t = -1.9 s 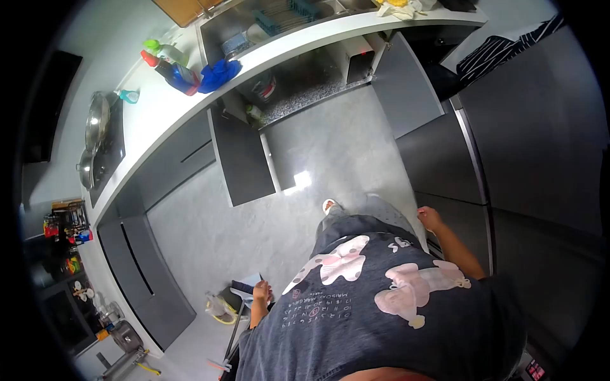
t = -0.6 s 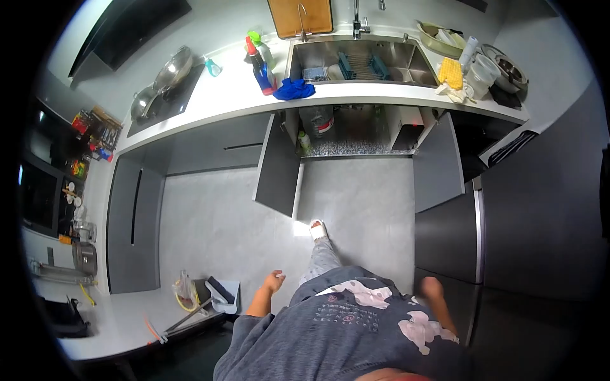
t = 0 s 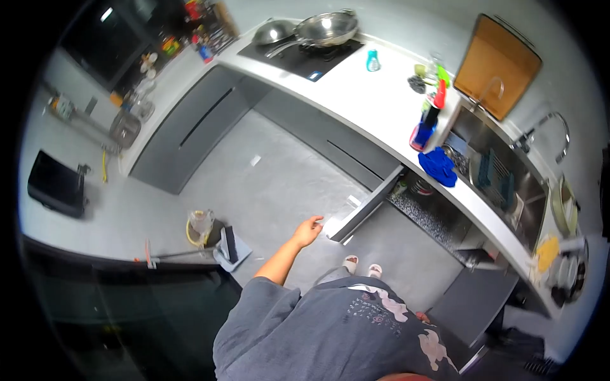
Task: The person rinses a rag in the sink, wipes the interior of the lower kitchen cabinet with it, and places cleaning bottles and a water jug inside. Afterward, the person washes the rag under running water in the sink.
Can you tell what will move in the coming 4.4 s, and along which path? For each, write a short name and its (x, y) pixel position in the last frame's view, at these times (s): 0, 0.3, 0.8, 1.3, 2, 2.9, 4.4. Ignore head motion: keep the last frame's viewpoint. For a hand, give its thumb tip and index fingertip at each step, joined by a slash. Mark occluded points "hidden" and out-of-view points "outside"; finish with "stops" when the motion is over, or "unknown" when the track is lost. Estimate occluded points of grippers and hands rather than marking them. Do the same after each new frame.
blue spray bottle with red trigger: (203, 50) (203, 50) (203, 50) (203, 50) (203, 50) (201, 49) (324, 257)
left hand: (322, 225)/(321, 217) (277, 312)/(275, 312) (209, 269)/(208, 266) (201, 214)/(200, 211) (185, 69)/(184, 71) (196, 39)/(194, 37) (373, 54)/(370, 50)
right hand: (417, 315)/(415, 318) (442, 296)/(446, 296) (358, 252)/(362, 249) (317, 243)/(317, 245) (292, 163)/(293, 163) (219, 157)/(225, 162) (315, 260)/(319, 264)

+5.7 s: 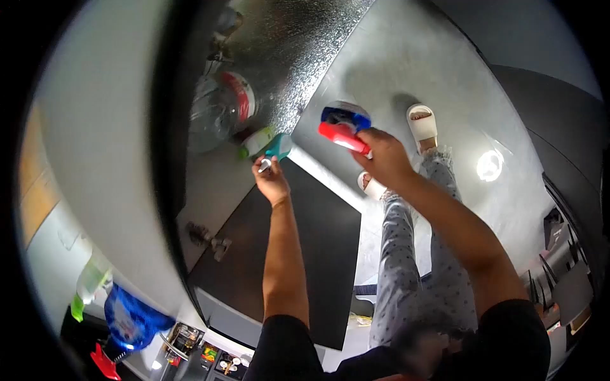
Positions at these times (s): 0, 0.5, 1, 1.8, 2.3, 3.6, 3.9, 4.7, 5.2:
blue spray bottle with red trigger: (129, 326) (129, 326) (129, 326) (129, 326) (129, 326) (129, 326) (120, 324) (145, 323) (144, 328)
blue spray bottle with red trigger: (345, 127) (341, 71) (275, 49) (266, 56) stops
small teal bottle: (275, 150) (264, 76) (252, 81) (270, 72) stops
green spray bottle: (89, 284) (89, 284) (89, 284) (89, 284) (89, 284) (89, 284) (82, 282) (114, 319) (122, 312)
left hand: (272, 158)/(265, 157) (258, 80)/(249, 83) (258, 75)/(248, 76) (265, 82)/(249, 85) (412, 217)/(409, 206) outside/(145, 377) (113, 366)/(111, 359) (131, 343)/(129, 337) (195, 366)/(181, 360)
right hand: (355, 151)/(360, 141) (354, 87)/(351, 75) (284, 51)/(284, 49) (330, 106)/(328, 81) (434, 194)/(432, 176) (86, 350)/(67, 329) (91, 319)/(77, 302) (121, 339)/(97, 321) unknown

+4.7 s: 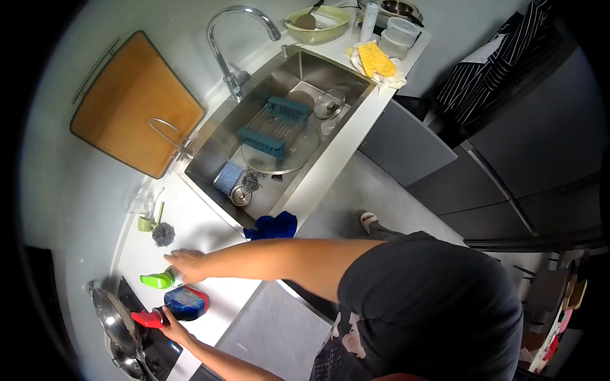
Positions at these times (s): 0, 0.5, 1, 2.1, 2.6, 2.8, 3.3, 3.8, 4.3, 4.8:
green spray bottle: (162, 278) (181, 274) stops
gray cabinet door: (310, 300) (310, 300) (310, 300) (309, 290) (328, 260) (326, 245) (321, 230) stops
gray cabinet door: (405, 143) (405, 143) (405, 143) (411, 146) (394, 152) (383, 155) (364, 161) stops
left hand: (163, 308)/(153, 309) (274, 294)/(255, 298) (326, 293)/(310, 301) (341, 324)/(328, 330) (370, 258)/(357, 270) (370, 229)/(357, 239) (406, 252)/(395, 251) (419, 317)/(410, 318) (427, 350)/(423, 350) (410, 339)/(403, 338)
right hand: (184, 280)/(167, 255) (389, 151)/(387, 140) (407, 98)/(406, 90) (443, 161)/(442, 151) (412, 178)/(412, 168) (397, 182)/(392, 171) (439, 206)/(434, 201) (455, 202)/(451, 198) (465, 236)/(462, 230) (450, 227)/(445, 221)

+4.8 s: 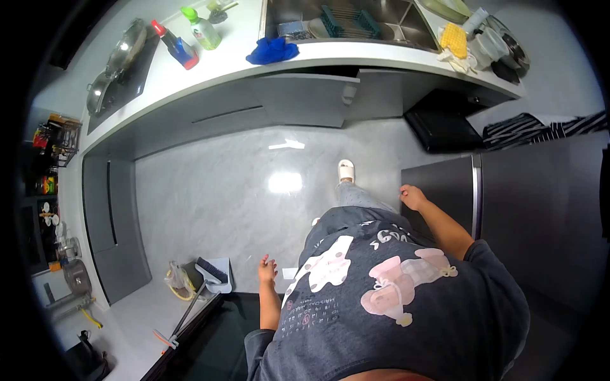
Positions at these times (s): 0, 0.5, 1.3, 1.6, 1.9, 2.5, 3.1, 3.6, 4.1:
blue rag: (273, 51) (273, 51) (295, 51) (345, 34) (356, 8) (377, 4) outside (370, 1) (372, 4)
left hand: (272, 262)/(268, 255) (284, 121)/(277, 113) (298, 53)/(294, 43) (348, 27)/(343, 28) outside/(356, 2) outside outside outside outside
right hand: (400, 198)/(402, 190) (411, 130)/(412, 126) (398, 27)/(397, 22) outside outside outside outside outside outside

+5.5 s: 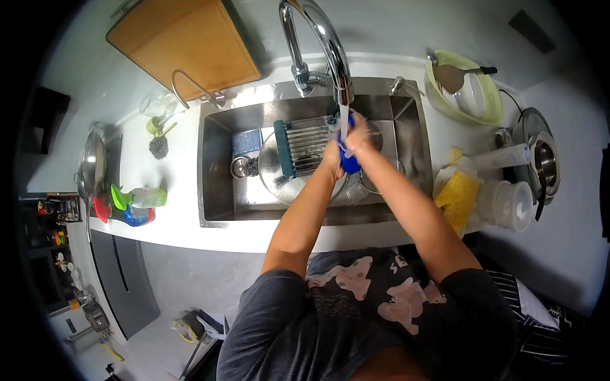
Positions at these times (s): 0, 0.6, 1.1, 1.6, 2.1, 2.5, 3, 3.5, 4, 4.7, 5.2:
blue rag: (348, 148) (348, 158) (343, 156) (342, 148) (342, 142) (354, 141) (347, 143) (345, 153) (337, 154) (346, 153) (337, 137)
left hand: (339, 127)/(354, 126) (334, 137)/(339, 132) (332, 142)/(333, 132) (336, 127)/(327, 123) (321, 108)/(319, 101) (330, 141)/(335, 137) (327, 134)/(343, 141) (339, 131)/(352, 131) (335, 133)/(351, 135) (320, 110)/(322, 98) (332, 70)/(330, 62)
right hand: (339, 119)/(347, 116) (358, 129)/(368, 124) (353, 141)/(344, 143) (358, 133)/(349, 135) (350, 133)/(344, 137) (358, 129)/(357, 119) (348, 128)/(346, 126) (339, 127)/(351, 126) (335, 131)/(345, 128) (338, 144)/(341, 148) (344, 128)/(338, 123)

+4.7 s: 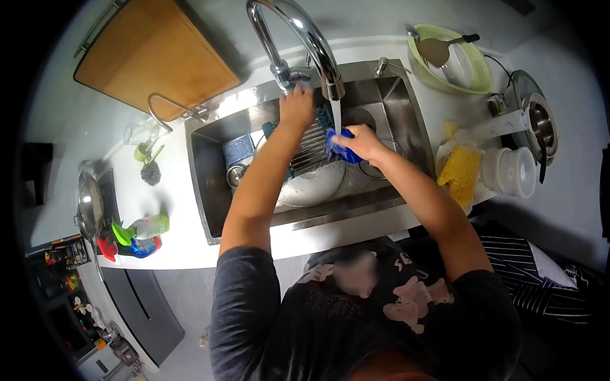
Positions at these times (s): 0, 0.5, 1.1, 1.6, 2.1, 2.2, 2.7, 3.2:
blue rag: (342, 146) (331, 133) (334, 139) (308, 161) (281, 153) (278, 150) (272, 149) (262, 153)
left hand: (308, 106)/(308, 93) (313, 62)/(309, 55) (329, 149)/(324, 121) (291, 161)/(290, 135) (279, 165)/(285, 121) (278, 164)/(277, 128) (277, 169)/(259, 123) (250, 151)/(279, 136)
right hand: (333, 139)/(336, 142) (337, 122)/(329, 117) (346, 110)/(343, 119) (317, 146)/(291, 159) (292, 173)/(286, 151) (290, 168)/(287, 146) (281, 156)/(276, 136) (258, 191)/(270, 183)

